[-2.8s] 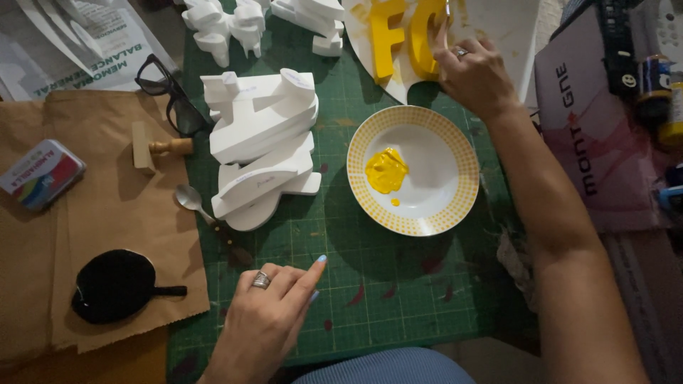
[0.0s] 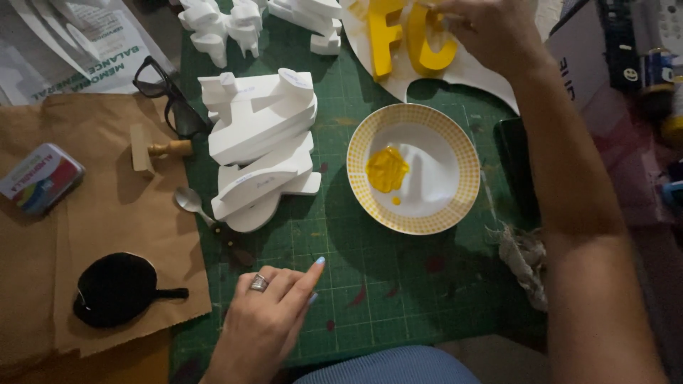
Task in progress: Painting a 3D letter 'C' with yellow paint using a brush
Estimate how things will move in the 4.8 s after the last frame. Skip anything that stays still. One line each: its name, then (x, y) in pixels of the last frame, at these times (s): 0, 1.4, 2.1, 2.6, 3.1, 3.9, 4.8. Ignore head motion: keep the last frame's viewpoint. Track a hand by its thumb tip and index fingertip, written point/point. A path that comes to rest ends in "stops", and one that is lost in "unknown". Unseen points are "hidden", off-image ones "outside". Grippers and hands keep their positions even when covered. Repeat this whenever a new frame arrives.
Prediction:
wooden-handled paintbrush: (440, 10) (457, 63) (445, 83) (444, 116) (443, 116) (443, 117) (436, 118)
left hand: (309, 296)/(320, 263) (360, 292)/(376, 270) (231, 190)/(234, 165) (217, 176)/(213, 149) (232, 185)/(223, 182) (247, 217)/(224, 213) (213, 208)/(222, 182)
right hand: (452, 19)/(436, 7) (462, 83)/(454, 69) (467, 104)/(461, 98) (469, 139)/(461, 118) (458, 137)/(454, 112) (462, 133)/(454, 113) (456, 138)/(452, 118)

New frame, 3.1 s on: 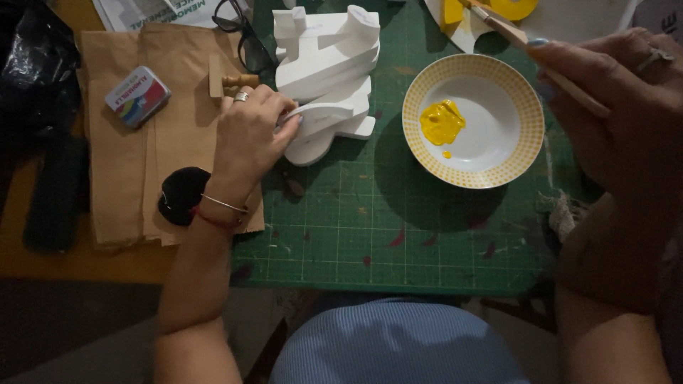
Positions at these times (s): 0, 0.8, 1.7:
left hand: (298, 116)/(290, 112) (307, 150)/(289, 141) (278, 138)/(288, 115)

